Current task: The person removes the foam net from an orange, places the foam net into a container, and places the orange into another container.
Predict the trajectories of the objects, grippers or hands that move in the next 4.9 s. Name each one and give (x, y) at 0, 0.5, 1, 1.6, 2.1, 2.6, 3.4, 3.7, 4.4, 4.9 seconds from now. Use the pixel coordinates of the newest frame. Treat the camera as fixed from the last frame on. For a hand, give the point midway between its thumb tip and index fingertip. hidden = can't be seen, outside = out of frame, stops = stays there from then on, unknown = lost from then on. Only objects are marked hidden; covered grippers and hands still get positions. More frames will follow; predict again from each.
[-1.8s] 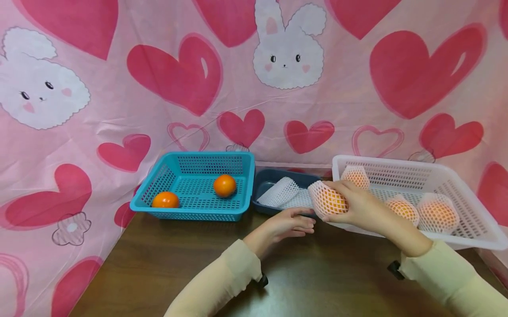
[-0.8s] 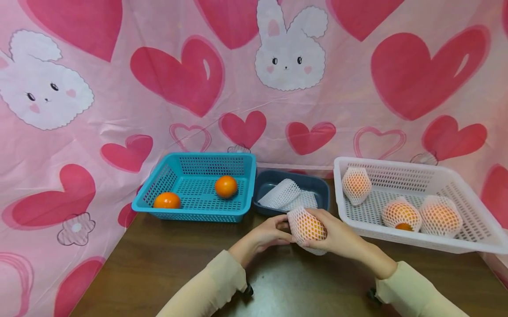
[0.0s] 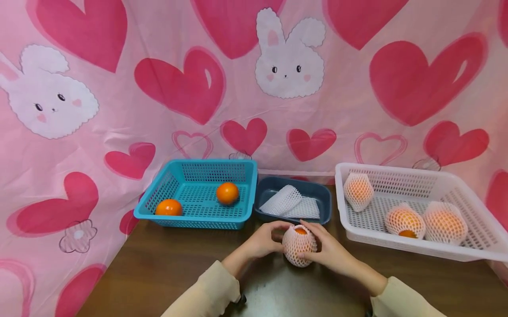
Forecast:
orange: (299, 247) (300, 250) (301, 253) (297, 252) (296, 251) (296, 252) (293, 254) (294, 252) (291, 253) (286, 252)
white foam net: (298, 245) (300, 247) (300, 248) (297, 246) (295, 246) (296, 246) (292, 245) (293, 245) (291, 245) (286, 243)
left hand: (292, 240) (293, 243) (298, 243) (291, 239) (295, 241) (292, 240) (292, 240) (291, 248) (288, 244) (282, 237)

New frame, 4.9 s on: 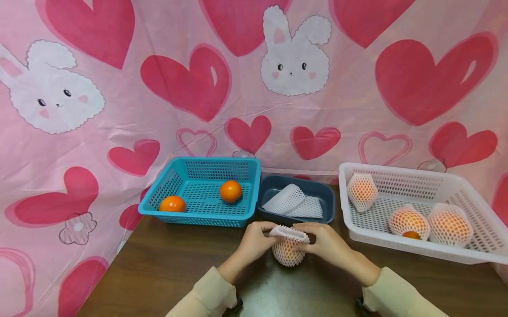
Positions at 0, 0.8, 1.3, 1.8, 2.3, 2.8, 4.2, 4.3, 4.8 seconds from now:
white foam net: (289, 242) (290, 238) (289, 234) (288, 233) (286, 218) (298, 203) (296, 206) stops
left hand: (285, 236) (288, 242) (287, 242) (293, 249) (295, 249) stops
right hand: (293, 242) (295, 242) (297, 236) (297, 233) (302, 215) (307, 195) (296, 212) (296, 213) (299, 207)

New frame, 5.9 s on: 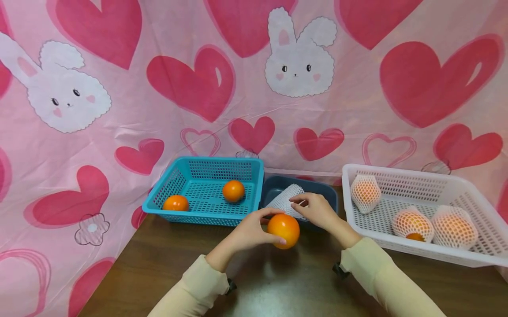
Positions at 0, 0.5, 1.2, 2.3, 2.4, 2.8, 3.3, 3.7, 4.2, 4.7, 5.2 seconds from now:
orange: (283, 232) (266, 222) (247, 203) (216, 184) (213, 184) (211, 186) (206, 196) (205, 201) (205, 202) (207, 200) (209, 199)
left hand: (286, 228) (269, 217) (247, 198) (212, 178) (209, 178) (207, 182) (203, 191) (204, 196) stops
right hand: (291, 205) (284, 205) (265, 196) (256, 198) stops

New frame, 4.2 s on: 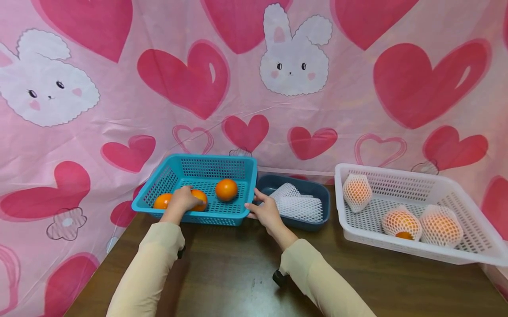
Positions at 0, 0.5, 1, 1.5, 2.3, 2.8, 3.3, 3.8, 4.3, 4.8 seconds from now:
left hand: (195, 195) (196, 194) (197, 194) (198, 194) (213, 183) (235, 194) (261, 205) (285, 208) (312, 210) (334, 216)
right hand: (249, 197) (249, 197) (249, 197) (250, 198) (266, 195) (289, 204) (326, 207) (365, 205) (390, 206) (401, 207)

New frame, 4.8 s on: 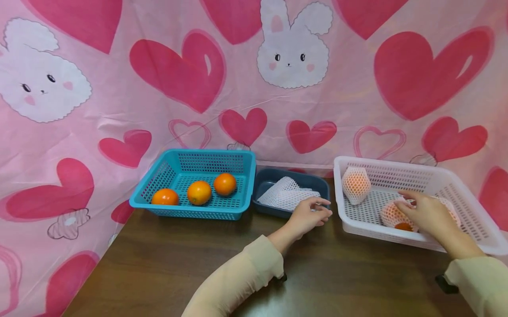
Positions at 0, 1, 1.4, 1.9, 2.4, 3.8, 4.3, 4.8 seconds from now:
orange in white foam net: (398, 216) (393, 214) (389, 213) (385, 212) (385, 210) (361, 198) (340, 202) (327, 214)
left hand: (333, 210) (343, 210) (343, 211) (343, 211) (344, 210) (332, 213) (324, 225) (314, 233)
right hand: (399, 200) (394, 204) (389, 208) (384, 211) (382, 207) (355, 196) (332, 200) (320, 212)

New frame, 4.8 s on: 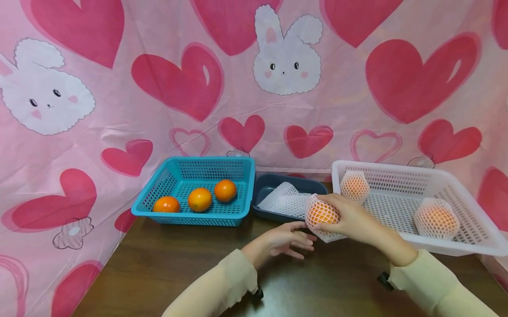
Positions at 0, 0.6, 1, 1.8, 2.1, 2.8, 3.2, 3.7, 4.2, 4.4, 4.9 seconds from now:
orange in white foam net: (324, 217) (313, 227) (306, 230) (298, 241) (299, 242) (300, 242) (297, 244) stops
left hand: (313, 237) (304, 240) (300, 239) (291, 246) (291, 246) (299, 238) (295, 236) (293, 235) (295, 243) (295, 241) (292, 237)
right hand: (317, 215) (308, 224) (302, 227) (300, 236) (300, 236) (299, 235) (298, 237) stops

